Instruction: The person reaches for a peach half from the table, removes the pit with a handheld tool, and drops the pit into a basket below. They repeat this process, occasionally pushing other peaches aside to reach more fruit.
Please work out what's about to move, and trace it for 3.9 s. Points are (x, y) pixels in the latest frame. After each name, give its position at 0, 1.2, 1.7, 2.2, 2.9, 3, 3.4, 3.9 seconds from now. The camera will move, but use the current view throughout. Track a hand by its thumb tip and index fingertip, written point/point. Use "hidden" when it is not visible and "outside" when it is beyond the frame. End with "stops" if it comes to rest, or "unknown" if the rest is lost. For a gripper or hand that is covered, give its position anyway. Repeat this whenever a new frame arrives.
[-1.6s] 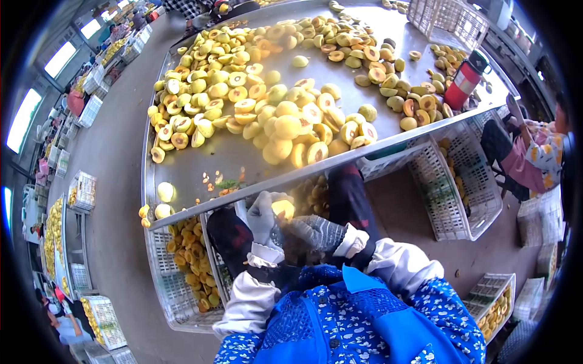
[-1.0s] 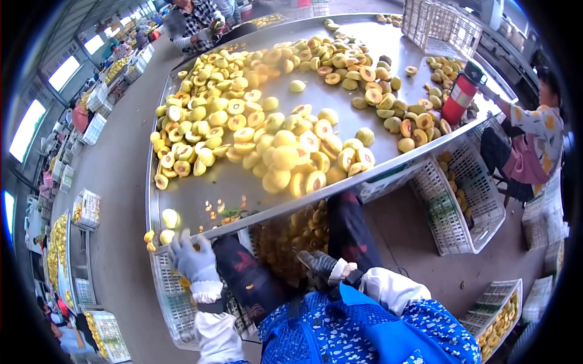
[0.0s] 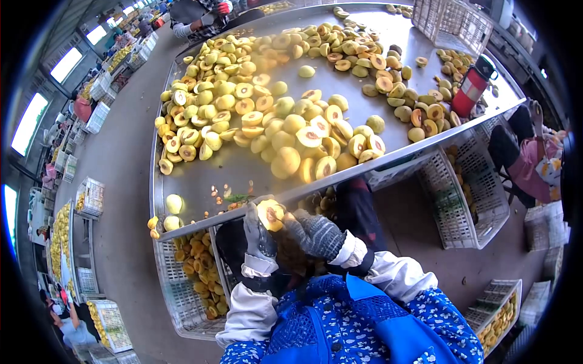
pitting tool: (284, 217) (295, 233) (304, 251) (301, 243) (307, 239) (307, 234) (321, 223) (275, 225)
yellow peach half: (271, 215) (290, 226) (292, 232) hidden hidden hidden hidden hidden
yellow peach half: (288, 160) (288, 160) (288, 160) (288, 160) (288, 160) (288, 160) (260, 172) (268, 219)
left hand: (246, 204)/(269, 199) (275, 209)/(287, 212) (279, 216)/(296, 227) (211, 225)/(207, 234) (231, 191)/(227, 172) (274, 172)/(283, 152) (260, 164)/(264, 165) (242, 214)/(262, 208)
right hand: (289, 229)/(290, 221) (297, 230)/(298, 253) (298, 241)/(304, 263) (303, 244)/(301, 254) (305, 237)/(303, 241) (306, 234)/(308, 244) (317, 223)/(314, 230) (279, 234)/(286, 227)

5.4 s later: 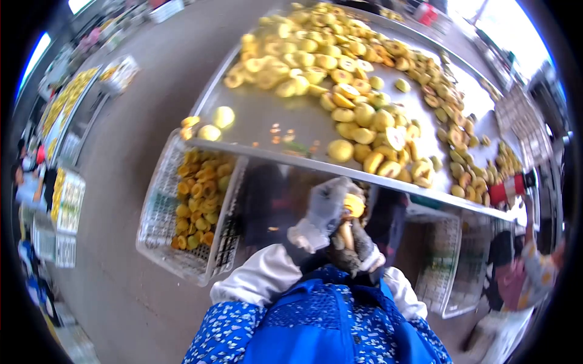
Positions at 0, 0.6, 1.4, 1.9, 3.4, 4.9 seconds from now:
pitting tool: (346, 232) (333, 224) (354, 193) (343, 198) (352, 238) (336, 215)
yellow peach half: (340, 150) (340, 150) (321, 175) (322, 189) (338, 217) hidden
left hand: (352, 186)/(356, 194) (306, 144)/(298, 125) (329, 152)/(342, 161) (329, 177)/(336, 178) (353, 201)/(357, 212) (361, 136)/(363, 120)
right hand: (354, 220)/(337, 236) (333, 233)/(328, 221) (358, 203)/(351, 199) (345, 210)/(337, 203) (357, 228)/(347, 254) (336, 225)/(331, 216)

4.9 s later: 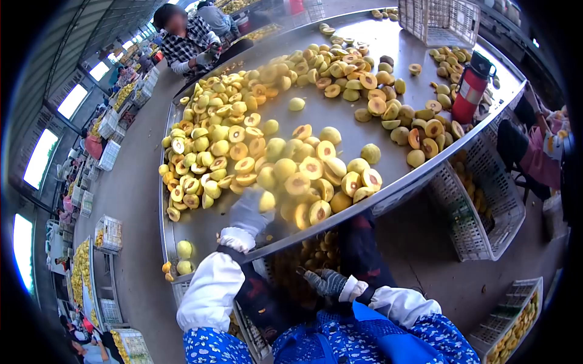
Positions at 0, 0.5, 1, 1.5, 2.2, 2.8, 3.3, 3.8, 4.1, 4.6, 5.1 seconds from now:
pitting tool: (304, 273) (268, 273) (270, 277) (274, 277) (290, 290) (302, 278) (311, 271) (297, 265) (290, 266) (287, 271) (305, 284)
yellow peach half: (265, 201) (253, 269) (262, 274) (266, 274) (276, 280) hidden hidden hidden hidden hidden hidden
yellow peach half: (302, 216) (302, 216) (302, 216) (302, 216) (302, 216) (302, 216) (300, 212) (265, 251) (274, 253) (278, 266) (298, 275)
left hand: (268, 207)/(260, 193) (228, 260)/(256, 255) (243, 269)/(258, 262) (250, 272)/(264, 266) (263, 264)/(279, 264) (239, 285)/(234, 284) (301, 218)/(292, 206) (248, 243)/(265, 239) (249, 255)/(264, 241) (254, 262)/(272, 253) (284, 261)/(298, 269)
right hand: (309, 282)/(303, 276) (274, 282)/(275, 275) (273, 287)/(276, 281) (274, 278)/(277, 291) (289, 279)/(293, 298) (303, 277)/(305, 294) (311, 270)/(313, 288) (301, 275)/(299, 272) (293, 275)/(298, 270) (289, 280)/(295, 272) (301, 292)/(300, 289)

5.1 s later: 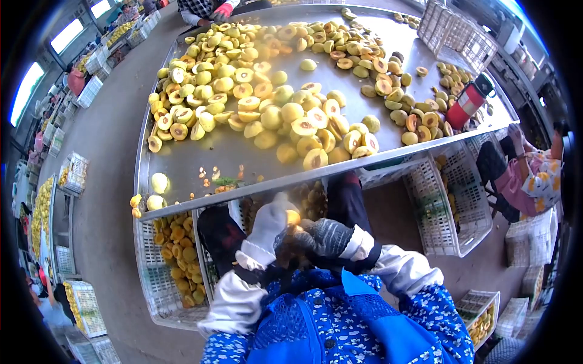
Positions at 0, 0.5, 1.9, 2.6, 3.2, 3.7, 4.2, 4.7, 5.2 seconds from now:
pitting tool: (299, 227) (287, 231) (282, 230) (285, 230) (282, 232) (297, 240) (282, 249) (291, 244) (311, 214)
yellow peach half: (291, 217) (280, 215) (281, 218) (279, 215) (278, 220) (293, 226) (264, 228) hidden hidden
left hand: (282, 197)/(292, 212) (264, 203)/(277, 207) (262, 195)/(279, 204) (251, 200)/(270, 202) (250, 194)/(279, 205) (288, 211)/(293, 216) (243, 207)/(266, 212) (220, 183)/(208, 167) (286, 161)/(275, 145)
right hand: (296, 235)/(291, 234) (290, 224)/(291, 246) (286, 233)/(277, 246) (288, 253)/(281, 239) (286, 232)/(289, 255) (296, 249)/(292, 255) (280, 253)/(274, 250) (293, 252)/(296, 247) (309, 220)/(318, 218)

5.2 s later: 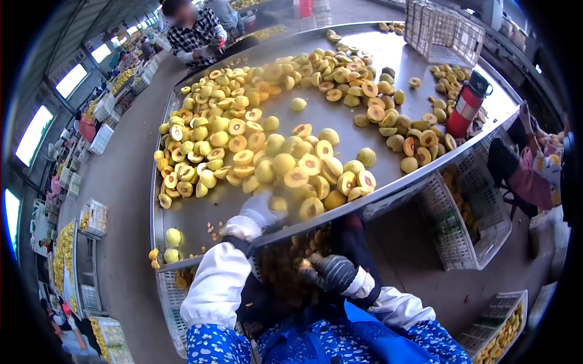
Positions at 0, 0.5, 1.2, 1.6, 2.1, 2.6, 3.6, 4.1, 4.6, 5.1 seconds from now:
pitting tool: (306, 265) (281, 268) (274, 270) (285, 279) (307, 283) (303, 274) (276, 253) (280, 256) (284, 258) (287, 261)
yellow peach half: (278, 204) (240, 252) (262, 263) (277, 271) hidden hidden hidden hidden hidden hidden
yellow peach half: (312, 209) (312, 209) (312, 209) (312, 209) (312, 209) (316, 208) (267, 247) (273, 248) (277, 248) (279, 249)
left hand: (282, 213)/(270, 198) (215, 241)/(244, 239) (236, 259)/(259, 252) (259, 261)/(280, 262) (202, 273)/(197, 271) (314, 212)/(318, 198) (246, 242)/(260, 235) (246, 242)/(264, 238) (257, 239)/(269, 240) (264, 242)/(270, 243)
right hand: (304, 271)/(314, 267) (279, 274)/(284, 272) (273, 276)/(276, 271) (283, 284)/(289, 286) (297, 277)/(303, 296) (306, 284)/(304, 278) (277, 262)/(278, 255) (282, 265)/(277, 253) (285, 267)/(280, 262) (286, 266)/(283, 267)

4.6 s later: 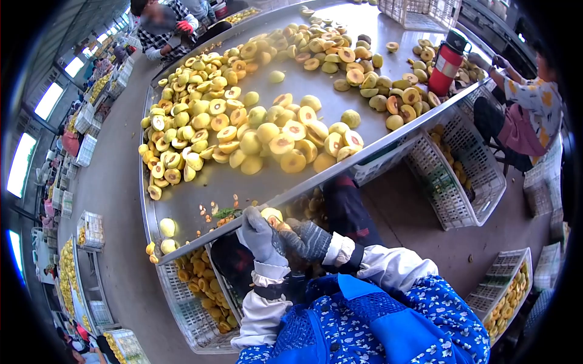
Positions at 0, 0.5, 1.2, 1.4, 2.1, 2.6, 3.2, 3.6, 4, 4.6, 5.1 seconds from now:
pitting tool: (280, 226) (284, 228) (288, 228) (292, 230) (301, 245) (292, 271) (287, 253) (285, 242) (283, 231) (263, 241) (261, 247)
yellow peach half: (271, 217) (273, 217) (275, 218) (278, 216) (289, 228) (282, 248) hidden hidden hidden hidden hidden
yellow peach half: (251, 143) (251, 143) (251, 143) (251, 143) (251, 143) (251, 143) (251, 143) (248, 139) (228, 213) (254, 235) (264, 219)
left hand: (249, 209)/(262, 209) (257, 211)/(263, 212) (262, 210)/(267, 213) (267, 211)/(270, 212) (276, 215)/(288, 221) (260, 234)/(283, 238) (240, 179)/(229, 147) (256, 155)/(251, 139) (204, 203)/(228, 197) (230, 227)/(254, 222) (262, 207)/(266, 207)
right hand: (282, 234)/(276, 231) (283, 233)/(280, 236) (284, 234)/(284, 240) (286, 234)/(278, 243) (293, 240)/(294, 261) (291, 258)/(285, 273) (292, 223)/(287, 231) (300, 217)/(293, 225) (283, 236)/(282, 236) (262, 246)/(263, 238) (277, 243)/(270, 236)

